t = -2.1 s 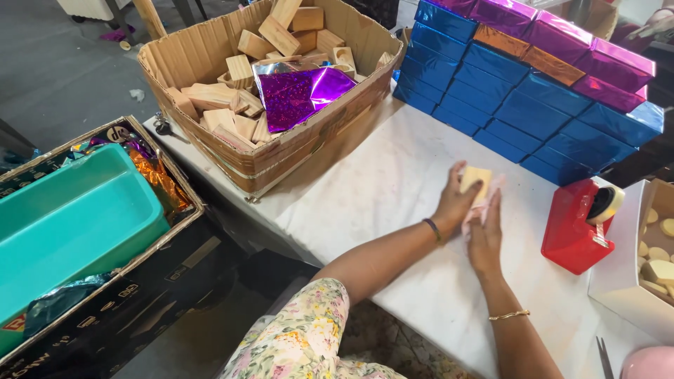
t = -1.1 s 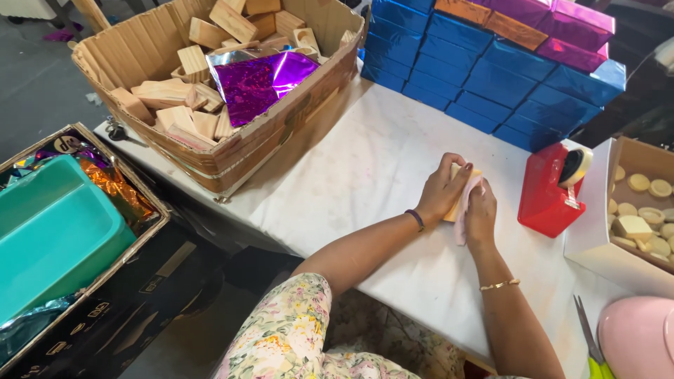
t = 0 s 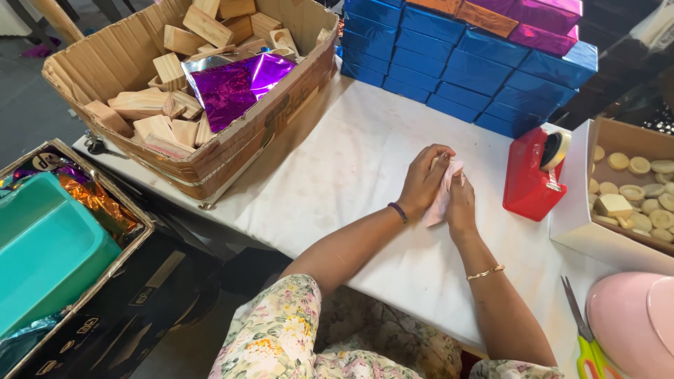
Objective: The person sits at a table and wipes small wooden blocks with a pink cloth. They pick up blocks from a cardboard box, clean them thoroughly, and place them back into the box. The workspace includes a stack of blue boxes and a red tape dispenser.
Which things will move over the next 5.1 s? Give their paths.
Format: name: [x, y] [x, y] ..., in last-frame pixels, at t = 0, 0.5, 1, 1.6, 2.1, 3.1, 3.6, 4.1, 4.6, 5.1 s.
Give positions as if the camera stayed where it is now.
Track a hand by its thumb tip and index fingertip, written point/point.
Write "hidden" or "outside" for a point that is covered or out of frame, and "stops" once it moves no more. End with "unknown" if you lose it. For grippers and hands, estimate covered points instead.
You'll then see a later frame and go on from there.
small wooden block: hidden [422, 168] [417, 163] [418, 154] [430, 172] [447, 165] [431, 153] [433, 155] [436, 155] [441, 159]
pink cloth: [442, 195] [435, 199] [427, 199] [425, 193] [440, 182] [453, 173] [446, 185] [447, 190] stops
left hand: [445, 155]/[451, 155] [413, 134]/[425, 138] [431, 145]/[408, 123] [421, 141]/[409, 118] [441, 148]/[443, 138] [454, 158]/[437, 158] [437, 145]/[428, 136] [441, 145]/[432, 143] [445, 152]/[439, 148] [450, 159]/[444, 153]
right hand: [460, 170]/[444, 167] [441, 175]/[429, 178] [440, 176]/[426, 187] [428, 178]/[419, 173] [438, 172]/[440, 154] [437, 188]/[464, 151] [446, 180]/[448, 168] [445, 183]/[441, 175] stops

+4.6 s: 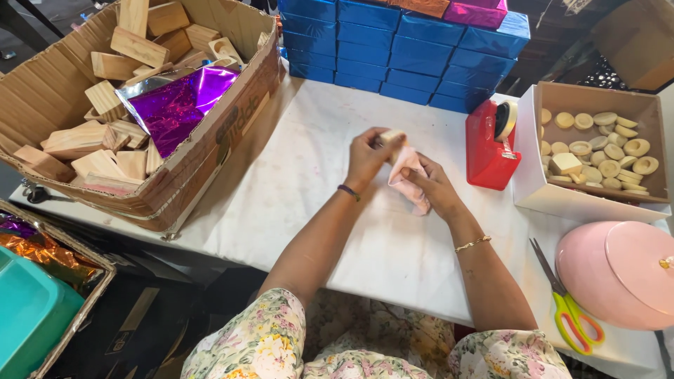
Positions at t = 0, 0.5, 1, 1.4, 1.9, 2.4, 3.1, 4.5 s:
small wooden block: [393, 142] [398, 146] [399, 148] [410, 148] [425, 162] [416, 160] [413, 158] [419, 172]
pink cloth: [406, 177] [409, 180] [409, 180] [440, 159] [458, 144] [447, 160] [431, 167] [426, 169]
left hand: [401, 138]/[395, 135] [406, 144]/[401, 139] [407, 145]/[403, 142] [416, 152]/[413, 135] [429, 175]/[424, 157] [422, 172]/[414, 160] [422, 165]/[414, 152] [430, 196]/[425, 166]
right hand: [404, 170]/[398, 162] [403, 172]/[401, 165] [402, 171]/[400, 161] [445, 144]/[436, 137] [468, 137]/[467, 135] [453, 148]/[468, 128] [428, 155]/[433, 143] [414, 171]/[431, 155]

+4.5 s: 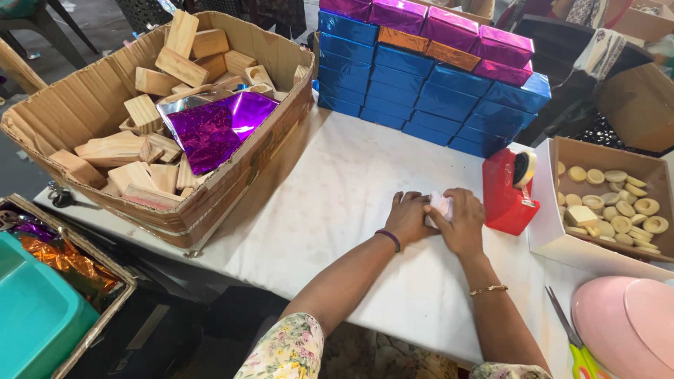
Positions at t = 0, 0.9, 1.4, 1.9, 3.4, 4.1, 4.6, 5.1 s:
small wooden block: [431, 208] [443, 200] [437, 206] [430, 212] [434, 212] [437, 212] stops
pink cloth: [440, 206] [420, 195] [427, 199] [432, 201] [448, 204] [452, 200] [462, 196] [459, 196]
left hand: [441, 233]/[437, 203] [425, 214]/[425, 205] [428, 216]/[422, 215] [432, 225]/[427, 219] [440, 223]/[437, 208] stops
right hand: [428, 208]/[445, 194] [422, 207]/[420, 184] [431, 211]/[433, 185] [434, 210]/[436, 186] [447, 204]/[448, 183] [450, 204]/[457, 181] [459, 200]/[466, 181] [458, 198]/[461, 182]

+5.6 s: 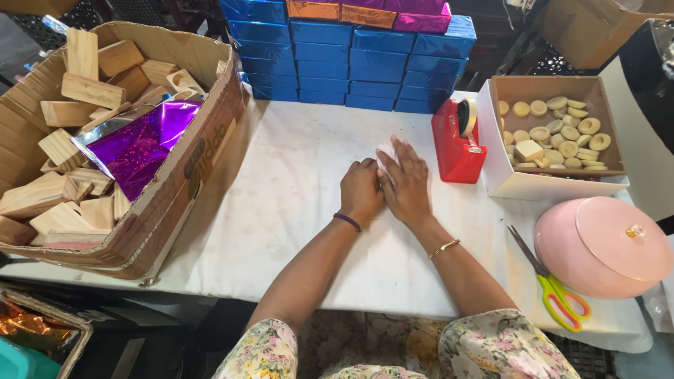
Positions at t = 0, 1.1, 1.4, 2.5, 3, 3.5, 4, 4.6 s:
pink cloth: [386, 156] [379, 165] [384, 160] [393, 166] [385, 171] [383, 166] [393, 158] [400, 157]
left hand: [381, 177]/[381, 172] [385, 177]/[381, 166] [387, 180]/[384, 163] [389, 185]/[379, 159] stops
right hand: [383, 173]/[379, 153] [373, 176]/[376, 152] [380, 168]/[384, 142] [401, 152]/[385, 146] [383, 172]/[378, 154] [385, 170]/[382, 148] [395, 162]/[394, 144] [401, 161]/[403, 141]

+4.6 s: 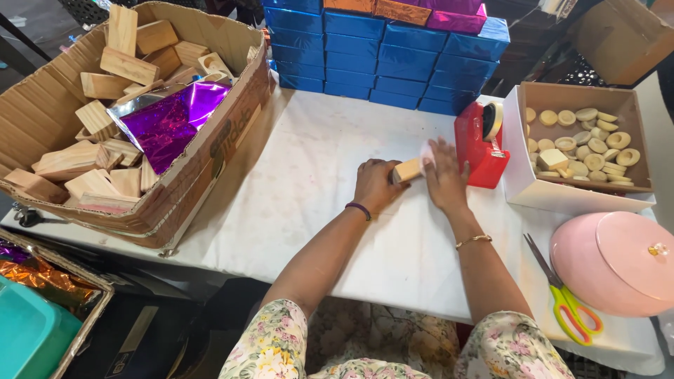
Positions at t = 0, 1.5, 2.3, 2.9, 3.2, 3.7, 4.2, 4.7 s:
small wooden block: [409, 169] [407, 170] [392, 172] [394, 172] [411, 169] [411, 166] [399, 171] [395, 174]
pink cloth: [427, 157] [423, 158] [399, 161] [401, 163] [433, 160] [435, 159] [407, 158] [400, 165]
right hand: [427, 161]/[430, 141] [423, 160]/[421, 144] [402, 176]/[399, 151] [401, 174]/[396, 152] [433, 161]/[432, 146] [427, 157]/[436, 143] [396, 177]/[400, 153] [405, 169]/[402, 149]

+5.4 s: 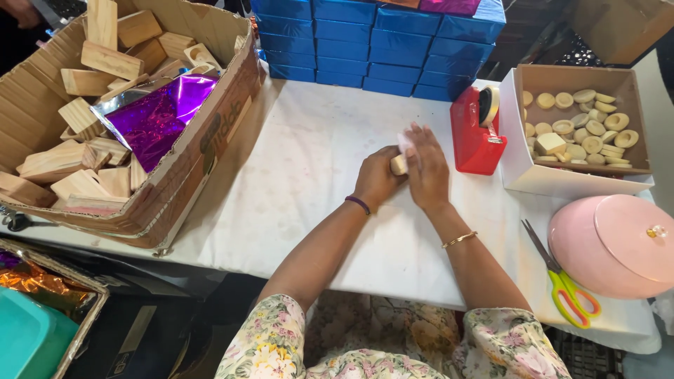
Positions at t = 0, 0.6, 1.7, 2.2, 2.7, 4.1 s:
small wooden block: [400, 163] [410, 155] [374, 146] [392, 161] [396, 160] [403, 171]
pink cloth: [405, 145] [422, 149] [383, 153] [407, 141] [409, 138] [417, 148]
left hand: [411, 172]/[407, 153] [416, 167]/[405, 140] [361, 124]/[379, 132] [383, 136]/[398, 143] [404, 142]/[400, 141] [394, 147]/[402, 147]
right hand: [410, 148]/[407, 131] [435, 138]/[417, 133] [387, 169]/[391, 136] [407, 156]/[417, 126] [411, 151]/[416, 123] [419, 151]/[420, 123]

